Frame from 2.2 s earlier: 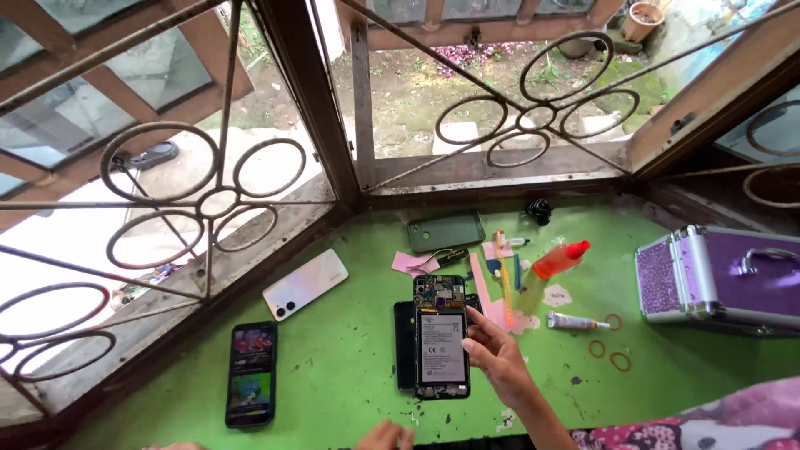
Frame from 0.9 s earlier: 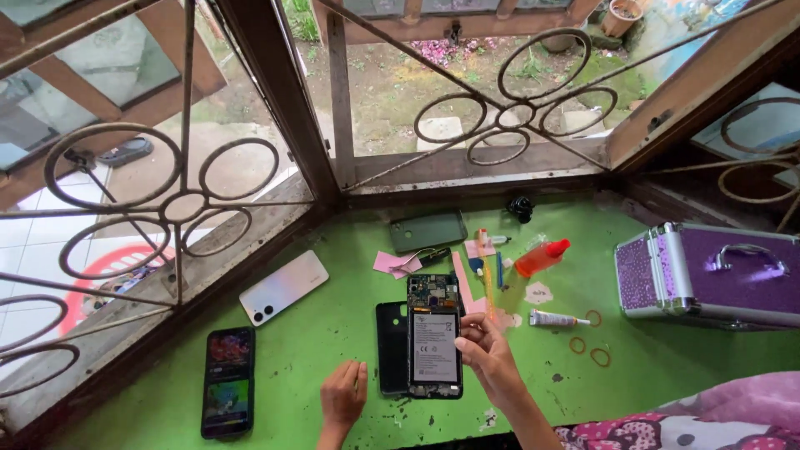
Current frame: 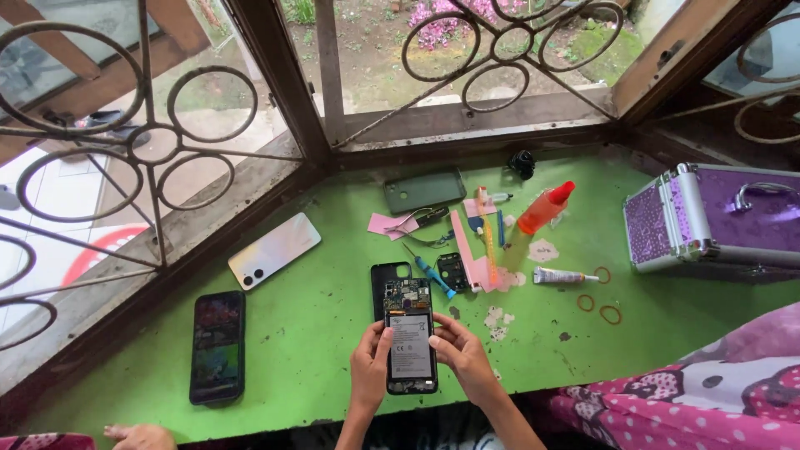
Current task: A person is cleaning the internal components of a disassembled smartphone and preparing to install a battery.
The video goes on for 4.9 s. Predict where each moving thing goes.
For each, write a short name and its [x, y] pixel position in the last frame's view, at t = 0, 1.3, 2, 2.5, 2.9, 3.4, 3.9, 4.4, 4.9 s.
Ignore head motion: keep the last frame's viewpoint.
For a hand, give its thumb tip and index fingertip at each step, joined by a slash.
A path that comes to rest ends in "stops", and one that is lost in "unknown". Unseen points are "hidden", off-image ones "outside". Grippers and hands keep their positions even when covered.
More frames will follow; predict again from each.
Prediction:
disassembled smartphone with exposed battery: [410, 336] [388, 303] [382, 295] [385, 292] [391, 298] [394, 303] [395, 304] [392, 304] [396, 310]
small translucent dropper bottle: [499, 198] [499, 198] [462, 226] [430, 251] [408, 277] [402, 288] [402, 286] [396, 285] [405, 284]
left hand: [389, 331]/[394, 326] [390, 305]/[376, 272] [377, 297]/[354, 260] [388, 297]/[366, 262] [394, 298]/[398, 274] [396, 290]/[403, 296] [393, 289]/[400, 297] [386, 285]/[397, 294] [392, 292]/[407, 293]
right hand: [430, 340]/[428, 316] [416, 295]/[410, 278] [497, 207]/[496, 210] [427, 257]/[420, 245] [415, 275]/[410, 272] [408, 285]/[408, 283] [409, 284]/[408, 284] [461, 246]/[459, 235] [399, 292]/[395, 278]

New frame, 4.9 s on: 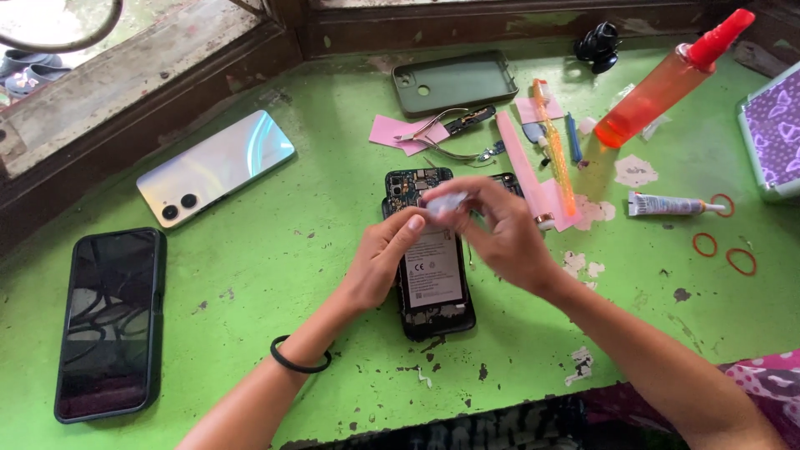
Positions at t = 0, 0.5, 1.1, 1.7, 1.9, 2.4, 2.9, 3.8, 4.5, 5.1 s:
small translucent dropper bottle: [445, 204] [449, 197] [434, 203] [431, 208] [431, 207] [429, 209] [469, 169] [473, 172] [584, 137] [574, 142]
left hand: [421, 218]/[445, 223] [411, 227]/[371, 150] [412, 228]/[378, 153] [418, 231]/[384, 153] [417, 231]/[385, 152] [417, 233]/[388, 153] [415, 235]/[393, 156] [400, 233]/[380, 160] [388, 232]/[368, 161] [389, 238]/[369, 160]
right hand: [437, 216]/[429, 190] [450, 203]/[447, 187] [440, 208]/[437, 200] [438, 213]/[434, 203] [440, 210]/[432, 206] [438, 214]/[432, 211] [479, 170]/[470, 161] [483, 179]/[462, 151] [578, 150]/[578, 134] [570, 152]/[577, 136]

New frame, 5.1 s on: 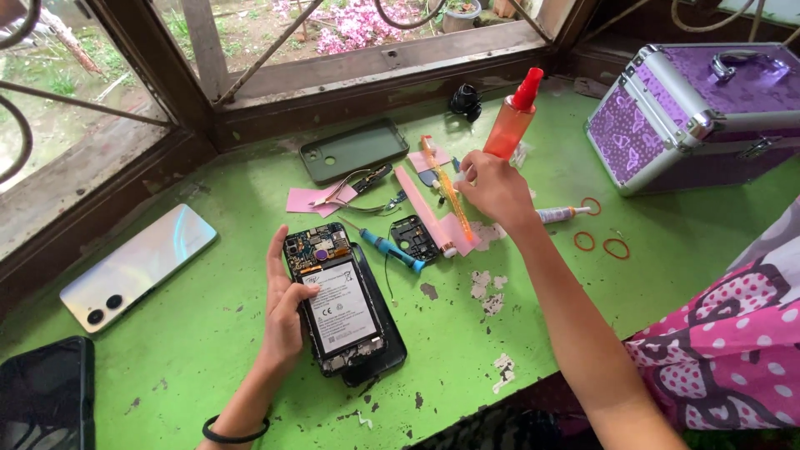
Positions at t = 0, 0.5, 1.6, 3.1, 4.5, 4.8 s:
disassembled smartphone with exposed battery: [335, 297] [339, 297] [353, 311] [319, 278] [341, 316] [346, 314]
left hand: [311, 293]/[281, 230] [320, 297]/[290, 231] [328, 293]/[310, 239] [289, 268]/[248, 230] [319, 273]/[324, 263] [313, 275]/[324, 254]
right hand: [460, 187]/[463, 173] [379, 221]/[373, 216] [344, 272]/[344, 234] [347, 282]/[335, 267] [341, 270]/[339, 275] [346, 262]/[342, 267]

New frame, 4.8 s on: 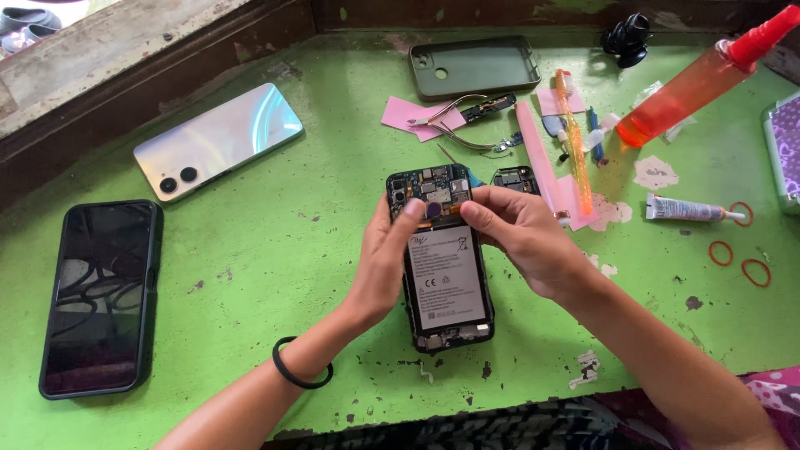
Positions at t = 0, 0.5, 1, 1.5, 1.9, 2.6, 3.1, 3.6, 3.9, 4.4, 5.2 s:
disassembled smartphone with exposed battery: [440, 259] [408, 214] [338, 172] [344, 177] [346, 177] [348, 180] [353, 178] [427, 238] [441, 260] [451, 266] [467, 278]
tiny black phone component: hidden hidden hidden hidden hidden [473, 195] [475, 194] [497, 176] [500, 174] [506, 176] [488, 184]
left hand: [419, 206]/[427, 184] [363, 164]/[434, 173] [270, 132]/[335, 119] [271, 139]/[340, 123] [275, 140]/[342, 125] [277, 140]/[347, 126] [291, 138]/[361, 131] [385, 184]/[466, 194] [402, 197]/[483, 213] [413, 203]/[493, 222] [446, 231]/[512, 249]
right hand: [457, 201]/[446, 204] [483, 181]/[474, 163] [492, 190]/[488, 175] [426, 295]/[427, 274] [445, 239]/[441, 241] [486, 195]/[473, 192] [486, 194]/[475, 190] [511, 184]/[501, 173] [514, 182]/[507, 171] [520, 183]/[510, 169] [499, 190]/[492, 185]

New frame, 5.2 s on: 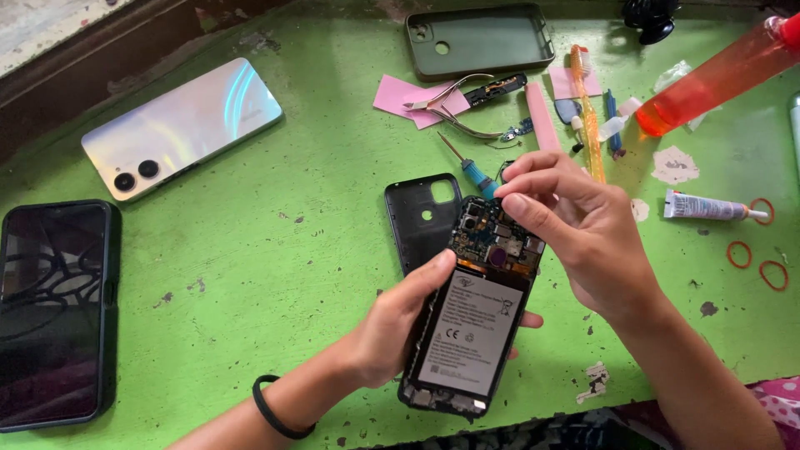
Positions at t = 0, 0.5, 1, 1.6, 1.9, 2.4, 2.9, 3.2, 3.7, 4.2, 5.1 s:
tiny black phone component: [499, 198] [530, 173] [494, 209] [473, 217] [473, 211] [474, 210] [469, 217] [469, 215] [470, 218] [470, 221] hidden
left hand: [449, 254]/[523, 271] [457, 261]/[525, 273] [464, 267]/[502, 234] [468, 270]/[495, 226] [466, 270]/[495, 228] [468, 271]/[497, 232] [465, 270]/[495, 240] [465, 270]/[494, 238] [467, 273]/[492, 245] [465, 272]/[495, 242] [448, 250]/[485, 228]
right hand: [511, 206]/[503, 198] [545, 183]/[535, 170] [504, 217]/[501, 214] [485, 219]/[481, 224] [483, 217]/[479, 214] [483, 215]/[479, 207] [480, 222]/[476, 211] [477, 211]/[476, 213] [478, 213]/[477, 215] [482, 216]/[474, 215] [491, 212]/[489, 192]

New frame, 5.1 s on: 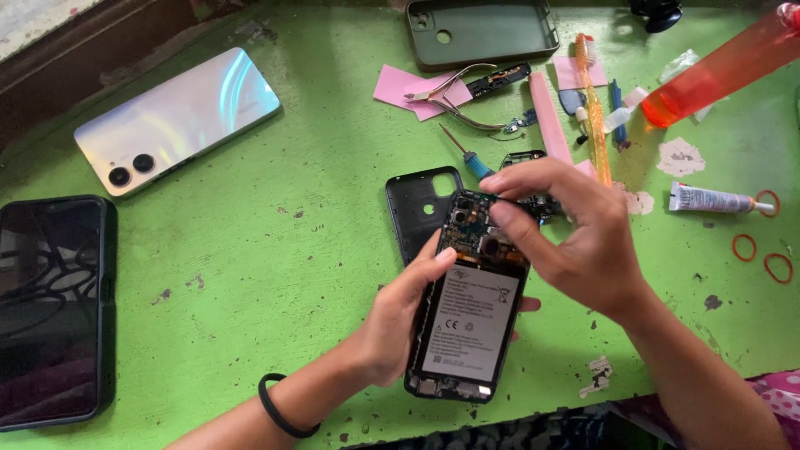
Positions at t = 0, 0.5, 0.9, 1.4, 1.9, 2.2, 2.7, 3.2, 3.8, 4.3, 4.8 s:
disassembled smartphone with exposed battery: [470, 297] [442, 266] [396, 252] [391, 252] [415, 283] [420, 293] [425, 299] [432, 306] [428, 293] [425, 293] [427, 307]
metal nippers: [450, 96] [450, 96] [450, 96] [450, 96] [450, 96] [473, 78] [531, 31] [513, 103] [473, 148] stops
orange toothbrush: [594, 112] [594, 112] [594, 112] [594, 112] [594, 112] [594, 112] [594, 112] [594, 112] [594, 112] [644, 127] [522, 50]
left hand: [454, 250]/[491, 227] [412, 207]/[480, 226] [344, 169]/[390, 113] [341, 182]/[411, 164] [383, 200]/[441, 211] [387, 209]/[446, 225] [411, 213]/[466, 232] [420, 218]/[479, 245] [402, 215]/[467, 239] [401, 217]/[461, 241] [412, 213]/[469, 241]
right hand: [497, 210]/[495, 190] [609, 97]/[607, 86] [589, 116]/[581, 104] [547, 125]/[533, 118] [446, 129]/[451, 93] [464, 99]/[436, 69] [578, 23]/[565, 27] [542, 79]/[542, 83] [495, 130]/[493, 114] [619, 153]/[596, 148] [566, 103]/[544, 97]

